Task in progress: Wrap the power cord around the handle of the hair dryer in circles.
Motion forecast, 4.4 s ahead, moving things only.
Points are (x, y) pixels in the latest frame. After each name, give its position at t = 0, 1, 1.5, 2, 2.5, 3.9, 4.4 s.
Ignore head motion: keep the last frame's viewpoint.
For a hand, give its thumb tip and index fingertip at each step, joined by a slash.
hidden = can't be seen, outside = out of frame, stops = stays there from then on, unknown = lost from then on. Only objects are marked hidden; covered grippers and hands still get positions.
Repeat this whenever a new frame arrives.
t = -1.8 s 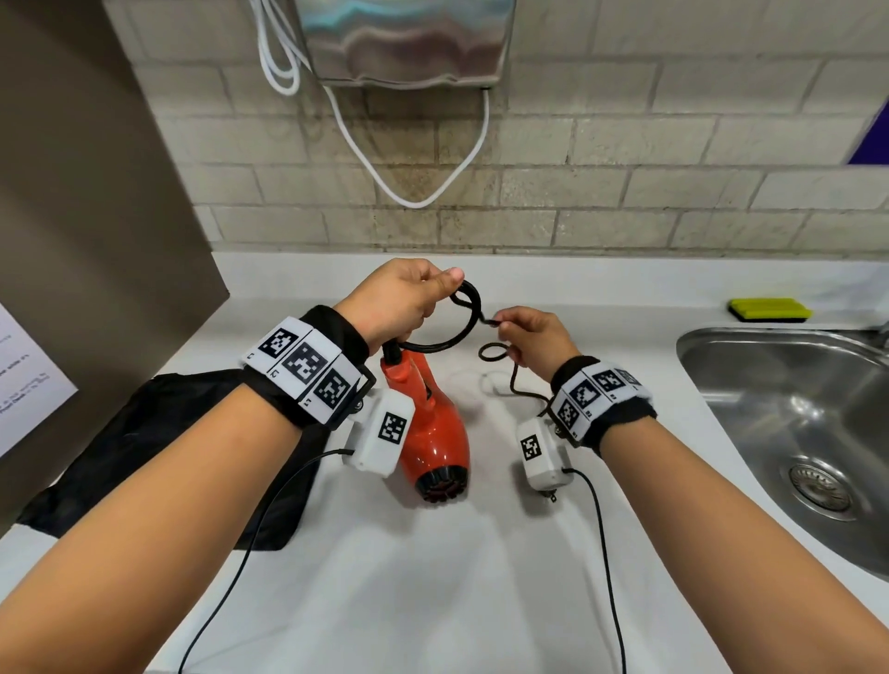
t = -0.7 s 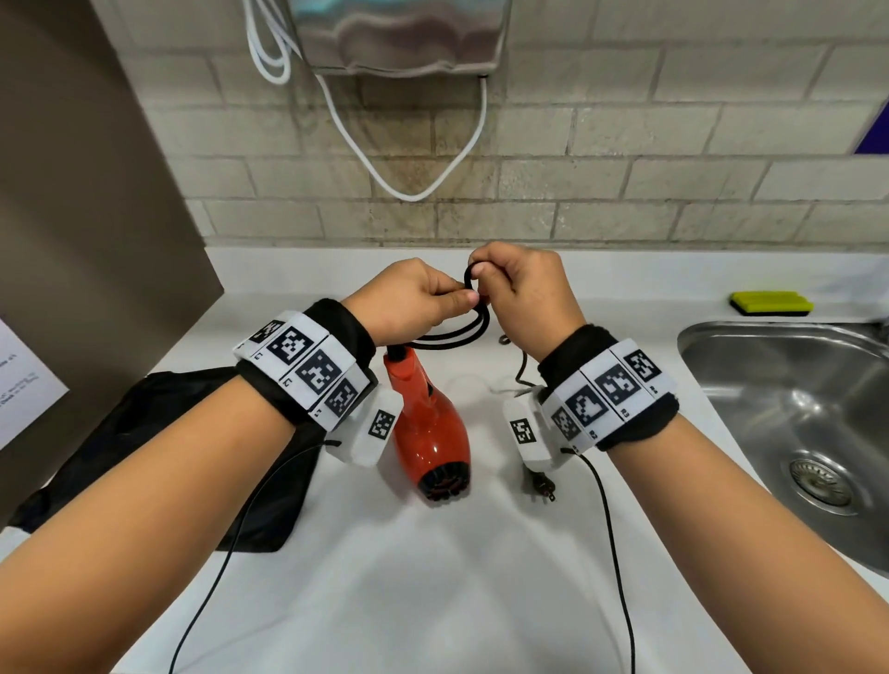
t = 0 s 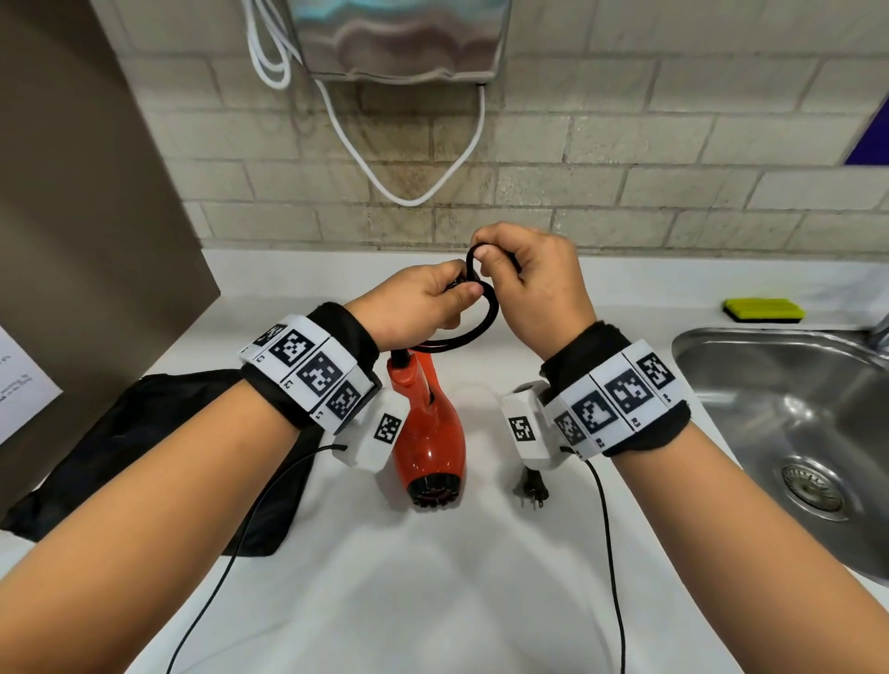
left hand: (476, 282)/(473, 300) (453, 265)/(450, 298) (440, 238)/(457, 261) (436, 230)/(446, 246) (460, 235)/(475, 262) (451, 235)/(466, 247) (432, 227)/(448, 246)
right hand: (484, 244)/(467, 246) (537, 473)/(548, 473) (523, 304)/(529, 290) (471, 276)/(472, 259) (479, 272)/(492, 258) (451, 338)/(430, 316) (515, 388)/(501, 393)

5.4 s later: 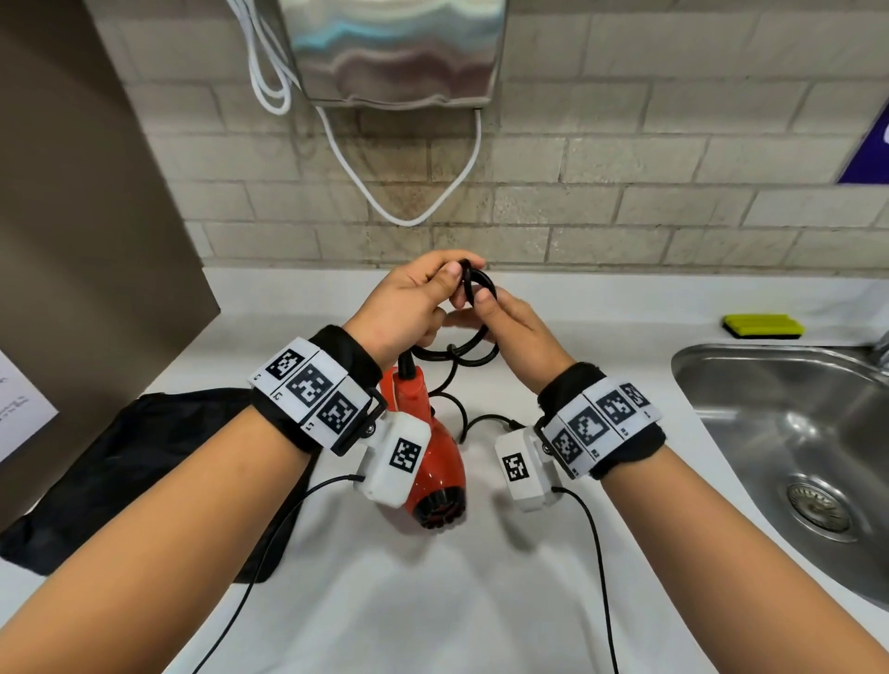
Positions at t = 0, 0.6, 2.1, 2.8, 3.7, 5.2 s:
left hand: (454, 264)/(484, 265) (446, 260)/(473, 271) (447, 265)/(468, 289) (469, 303)/(473, 328) (453, 285)/(451, 306) (452, 265)/(466, 273)
right hand: (471, 290)/(451, 296) (498, 335)/(500, 355) (466, 298)/(468, 340) (484, 259)/(483, 286) (523, 363)/(517, 356) (477, 311)/(493, 304)

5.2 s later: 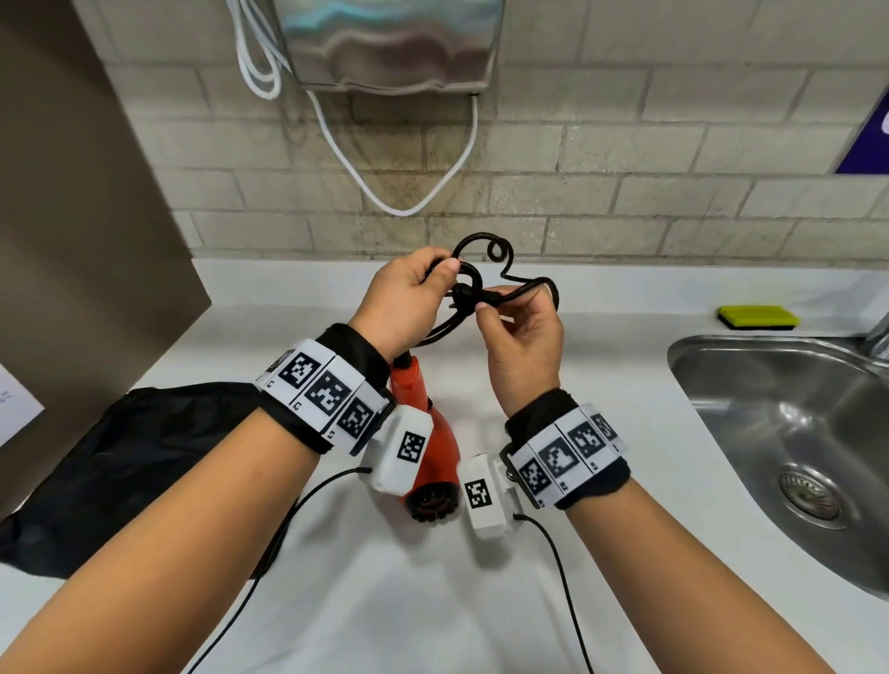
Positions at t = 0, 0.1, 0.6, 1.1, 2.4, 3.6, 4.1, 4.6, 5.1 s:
left hand: (451, 256)/(464, 265) (448, 254)/(462, 259) (471, 274)/(496, 274) (418, 252)/(440, 255) (440, 264)/(459, 281) (457, 264)/(478, 288) (452, 263)/(467, 276) (444, 261)/(472, 269) (485, 307)/(494, 314)
right hand: (476, 303)/(493, 296) (471, 303)/(489, 296) (475, 293)/(506, 284) (509, 374)/(507, 390) (538, 419)/(529, 424) (448, 306)/(458, 286) (486, 286)/(464, 307) (499, 292)/(480, 309) (480, 235)/(473, 250)

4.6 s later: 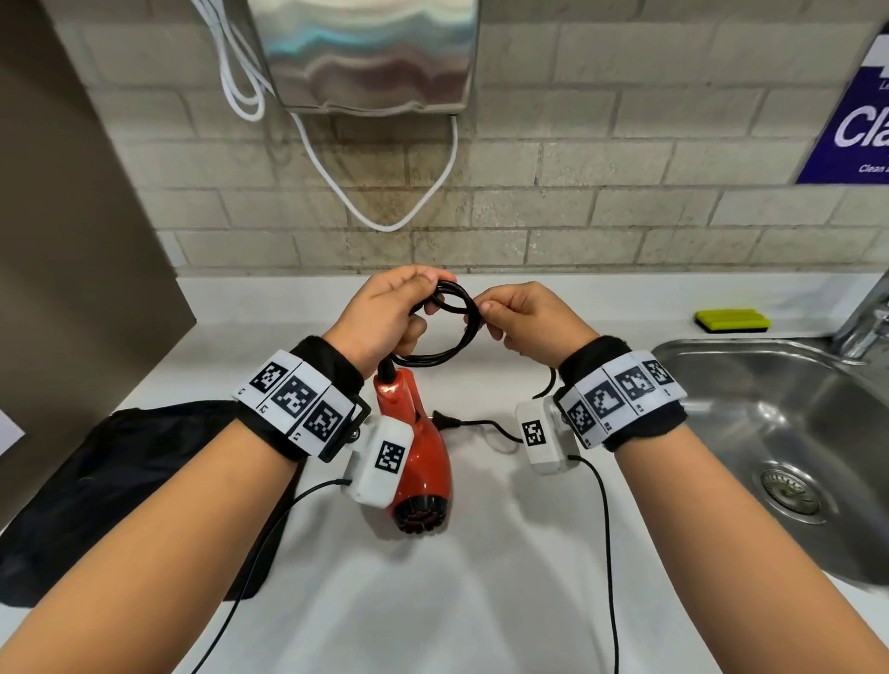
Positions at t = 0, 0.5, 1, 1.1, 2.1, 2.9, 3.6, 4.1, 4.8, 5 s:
left hand: (428, 275)/(455, 282) (469, 318)/(478, 325) (441, 290)/(464, 285) (444, 285)/(462, 288) (434, 284)/(446, 288) (439, 265)/(446, 274) (469, 281)/(486, 275) (425, 262)/(439, 281) (455, 280)/(461, 303) (454, 281)/(463, 299)
right hand: (482, 303)/(464, 321) (462, 250)/(456, 264) (479, 262)/(463, 274) (469, 267)/(454, 280) (485, 414)/(475, 420) (520, 299)/(561, 300) (476, 314)/(466, 279) (534, 414)/(532, 415) (498, 384)/(488, 383) (505, 347)/(486, 334)

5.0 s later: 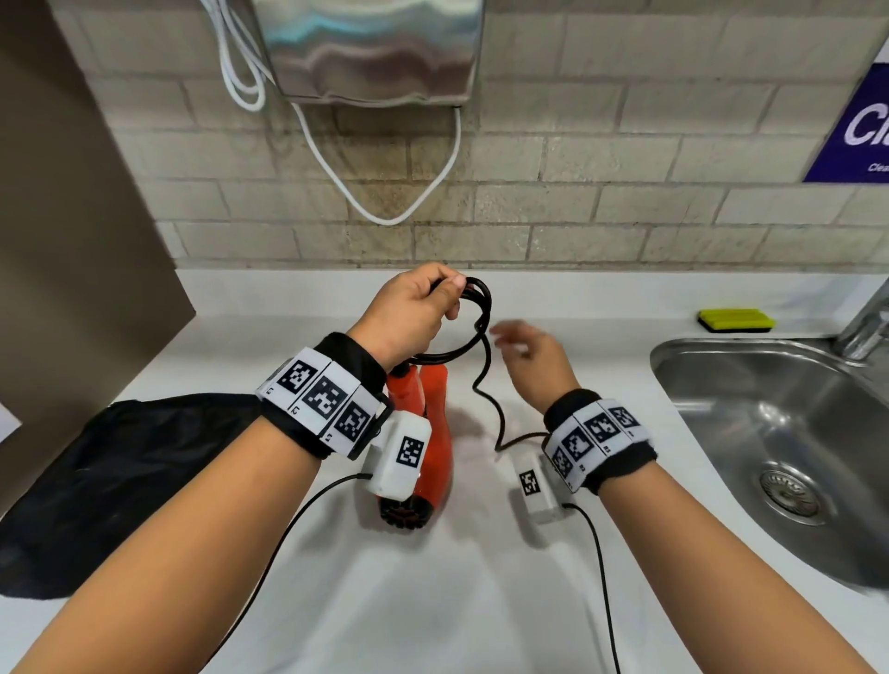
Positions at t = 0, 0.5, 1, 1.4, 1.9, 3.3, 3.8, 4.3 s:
left hand: (455, 276)/(464, 294) (450, 273)/(457, 296) (467, 273)/(473, 301) (460, 274)/(466, 288) (470, 293)/(482, 280) (433, 262)/(446, 274) stops
right hand: (506, 344)/(486, 331) (461, 307)/(477, 303) (452, 313)/(455, 303) (487, 292)/(461, 317) (490, 281)/(492, 307) (535, 414)/(513, 418) (501, 365)/(507, 381) (488, 454)/(481, 450)

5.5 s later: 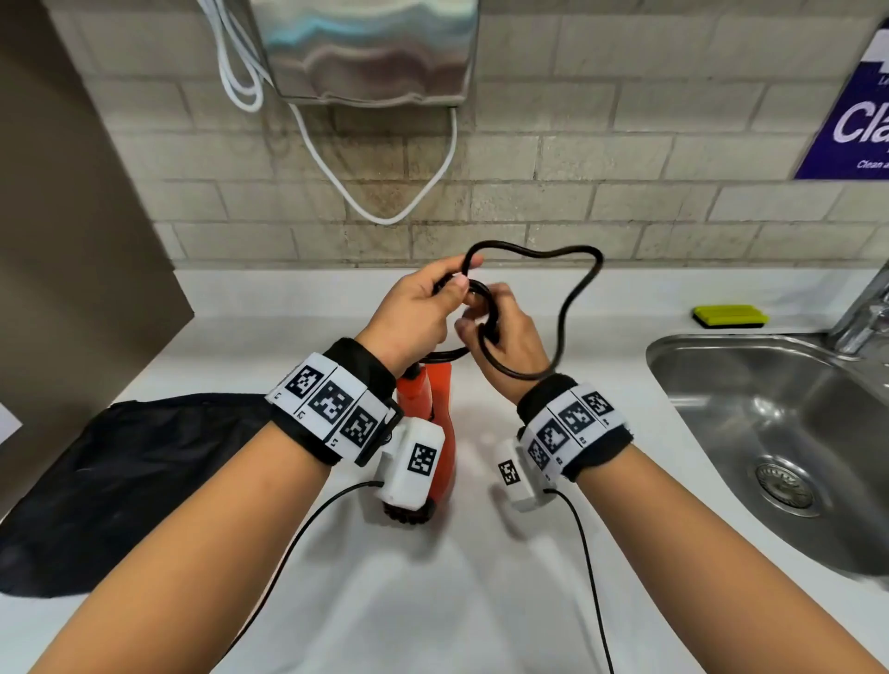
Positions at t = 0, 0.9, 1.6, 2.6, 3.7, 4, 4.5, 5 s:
left hand: (456, 278)/(474, 260) (452, 270)/(472, 273) (462, 263)/(481, 291) (444, 292)/(453, 301) (460, 296)/(476, 278) (477, 317)/(483, 322) (465, 290)/(480, 288) (453, 282)/(469, 270)
right hand: (465, 321)/(468, 305) (496, 256)/(477, 243) (451, 313)/(486, 279) (515, 319)/(508, 344) (485, 253)/(485, 277) (473, 242)/(466, 262) (497, 313)/(495, 307) (489, 425)/(486, 431)

